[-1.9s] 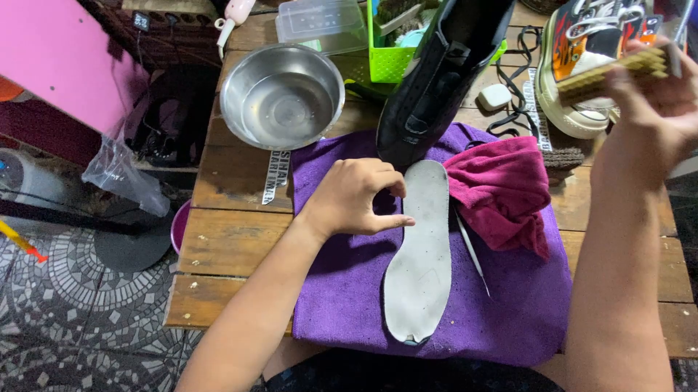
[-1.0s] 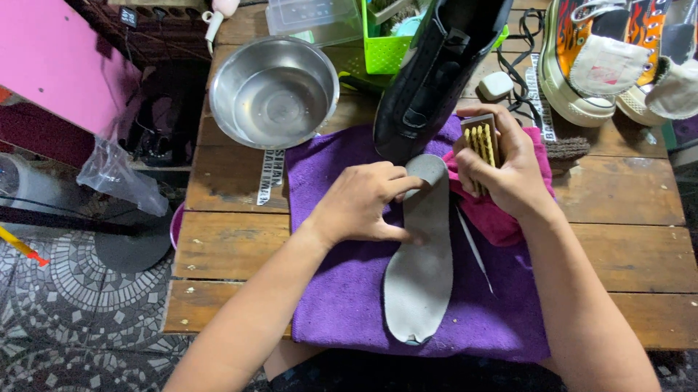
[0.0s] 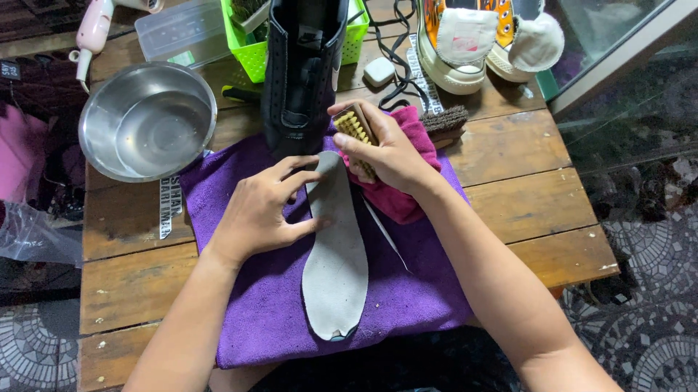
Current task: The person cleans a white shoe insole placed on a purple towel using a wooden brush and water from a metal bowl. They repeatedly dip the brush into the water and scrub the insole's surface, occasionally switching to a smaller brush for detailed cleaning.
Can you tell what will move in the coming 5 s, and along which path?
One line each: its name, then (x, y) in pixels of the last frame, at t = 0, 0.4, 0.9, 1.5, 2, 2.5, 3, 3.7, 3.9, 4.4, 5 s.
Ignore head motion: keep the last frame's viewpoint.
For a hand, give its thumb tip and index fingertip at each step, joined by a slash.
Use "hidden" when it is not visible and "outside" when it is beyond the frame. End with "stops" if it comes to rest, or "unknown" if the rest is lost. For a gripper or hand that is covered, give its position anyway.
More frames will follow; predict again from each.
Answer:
white shoe insole: (336, 246) (336, 246) (336, 246) (327, 251) (311, 243) (330, 235) (329, 224) (314, 235) (317, 236) (319, 237) (292, 228)
wooden brush with yellow bristles: (356, 136) (348, 142) (325, 132) (145, 128) (163, 137) (138, 91) (150, 99) (165, 101) (165, 103) (171, 93) (342, 190)
left hand: (326, 221)/(322, 178) (332, 232)/(323, 176) (332, 200)/(323, 154) (281, 169)/(293, 158) (251, 164)/(274, 161) (249, 188)/(281, 168) (240, 213)/(265, 192) (248, 217)/(272, 200) (267, 218)/(281, 204) (283, 270)/(297, 214) (265, 257)/(268, 209)
right hand: (338, 133)/(332, 104) (327, 168)/(323, 106) (342, 152)/(297, 96) (175, 138)/(136, 111) (189, 151)/(169, 127) (159, 118)/(136, 71) (167, 129)/(149, 83) (178, 125)/(166, 84) (180, 128)/(167, 85) (176, 102)/(184, 71) (352, 196)/(328, 154)

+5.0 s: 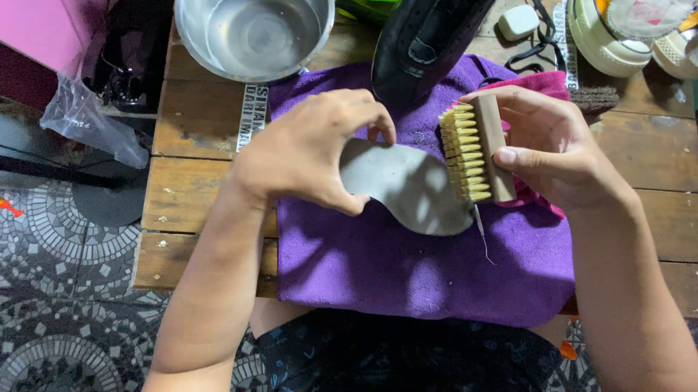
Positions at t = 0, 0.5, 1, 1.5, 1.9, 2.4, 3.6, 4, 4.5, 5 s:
white shoe insole: (387, 177) (390, 157) (346, 193) (394, 234) stops
wooden brush with yellow bristles: (478, 150) (490, 147) (476, 149) (476, 146) (488, 116) (331, 105) (356, 125) stops
wooden brush with dark bristles: (592, 101) (592, 101) (592, 101) (592, 101) (592, 101) (592, 101) (592, 101) (592, 101) (682, 94) (453, 142)
left hand: (363, 202)/(384, 149) (402, 195)/(405, 130) (380, 224)/(338, 167) (398, 234)/(365, 190) (368, 235)/(353, 216) (359, 228)/(356, 229) (365, 203)/(360, 203) (385, 217)/(374, 205) (374, 229)/(375, 200) (376, 342)/(369, 233)
right hand: (500, 160)/(468, 104) (515, 156)/(486, 100) (500, 158)/(481, 104) (499, 153)/(479, 103) (485, 138)/(530, 77) (328, 127)/(345, 65) (559, 211)/(565, 177) (605, 149)/(626, 80) (675, 118)/outside (436, 160)/(454, 117)

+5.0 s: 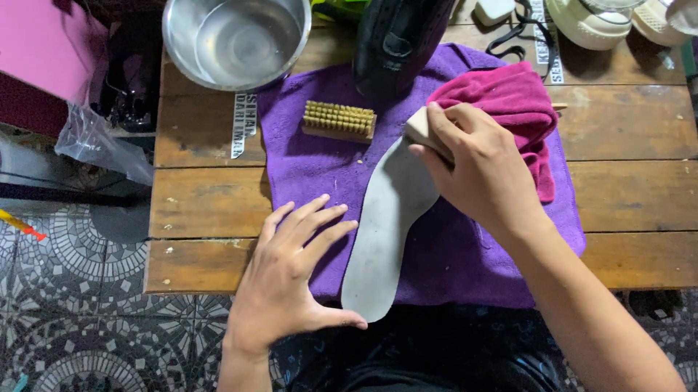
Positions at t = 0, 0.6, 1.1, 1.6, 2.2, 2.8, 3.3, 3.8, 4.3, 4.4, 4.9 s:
wooden brush with dark bristles: (430, 132) (373, 296) (384, 216) (419, 174) (423, 166) (410, 151) (428, 130) (381, 219) (365, 250) (397, 204) (363, 261)
left hand: (371, 329)/(356, 225) (328, 295)/(346, 225) (349, 220)/(340, 216) (361, 227)/(340, 214) (347, 212)/(338, 212) (369, 272)/(349, 198) (368, 281)/(351, 174) (364, 280)/(351, 171) (365, 275)/(346, 160) (367, 279)/(350, 163) (343, 256)/(355, 187)
right hand: (417, 150)/(428, 107) (382, 313)/(367, 283) (391, 231)/(389, 205) (416, 187)/(427, 169) (420, 183)/(426, 176) (415, 172)/(422, 159) (425, 150)/(437, 139) (386, 231)/(387, 225) (377, 262)/(375, 262) (404, 211)/(409, 209) (368, 287)/(376, 270)

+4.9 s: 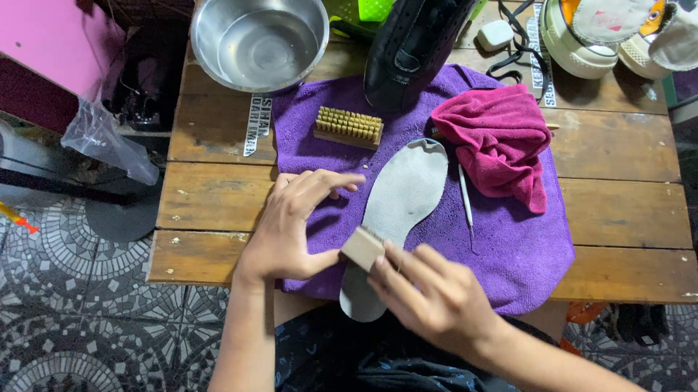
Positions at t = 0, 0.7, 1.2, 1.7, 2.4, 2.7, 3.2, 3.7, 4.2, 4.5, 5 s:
wooden brush with dark bristles: (370, 253) (385, 250) (360, 297) (358, 327) (363, 330) (380, 248) (402, 196) (433, 148) (434, 149) (369, 240) (383, 232)
left hand: (349, 249)/(365, 184) (359, 226)/(368, 194) (355, 218)/(370, 194) (353, 214)/(369, 194) (352, 213)/(367, 194) (351, 215)/(367, 194) (349, 225)/(362, 193) (374, 265)/(355, 164) (368, 268)/(355, 161) (352, 261)/(355, 162) (360, 268)/(362, 167)
right hand: (372, 280)/(380, 263) (388, 265)/(395, 256) (370, 312)/(377, 303) (369, 348)/(381, 332) (375, 352)/(389, 340) (387, 264)/(398, 265) (405, 209)/(418, 200) (432, 165)/(443, 155) (436, 168)/(454, 167) (378, 254)/(385, 254) (395, 245)/(399, 240)

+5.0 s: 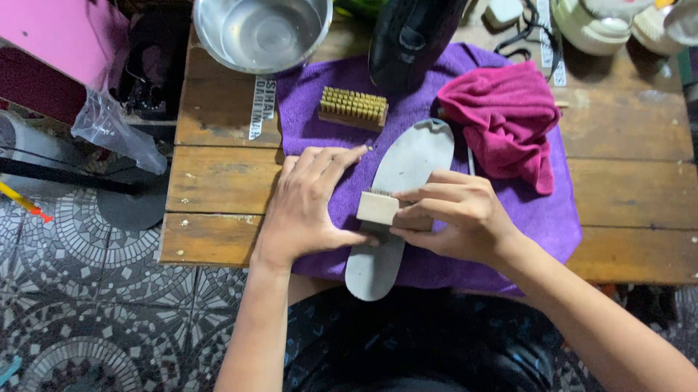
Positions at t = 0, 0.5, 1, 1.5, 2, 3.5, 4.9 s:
white shoe insole: (395, 194) (399, 201) (389, 208) (404, 210) (401, 198) (399, 184) (383, 189)
wooden brush with yellow bristles: (352, 109) (352, 109) (352, 109) (352, 109) (352, 109) (485, 118) (401, 126)
wooden brush with dark bristles: (387, 210) (377, 215) (576, 78) (604, 108) stops
left hand: (364, 249)/(366, 147) (364, 247)/(368, 170) (386, 232)/(368, 169) (429, 189)/(415, 135) (401, 207)/(376, 159) (369, 147)/(357, 168) (382, 131)/(383, 108)
right hand: (399, 226)/(404, 220) (386, 232)/(393, 233) (583, 69)/(603, 71) (591, 96)/(578, 108) (390, 124)/(386, 83) (521, 101)/(486, 74) (413, 166)/(403, 101)

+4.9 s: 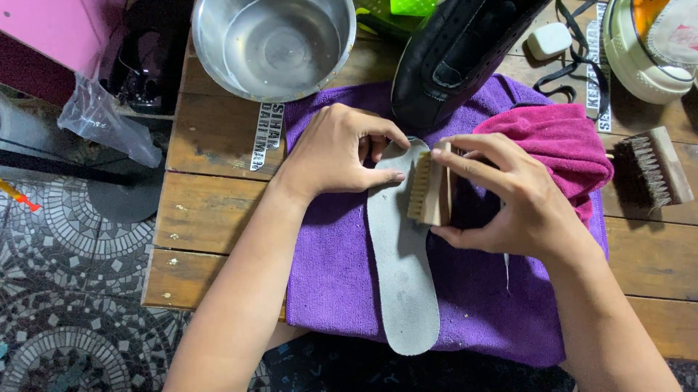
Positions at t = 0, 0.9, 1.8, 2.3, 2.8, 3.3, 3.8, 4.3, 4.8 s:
wooden brush with yellow bristles: (431, 185) (429, 190) (434, 189) (431, 212) (426, 240) (419, 212) (423, 189) (418, 276) (413, 205)
left hand: (403, 177)/(407, 152) (402, 178)/(406, 151) (404, 178)/(408, 151) (403, 161)/(404, 148) (400, 141)/(393, 134) (400, 135)/(395, 138) stops
right hand: (436, 221)/(434, 153) (429, 216)/(430, 173) (433, 228)/(437, 179) (434, 232)/(428, 198) (421, 287)/(407, 234) (416, 236)/(413, 197) (415, 219)/(419, 175) (422, 337)/(392, 271) (411, 237)/(409, 196)

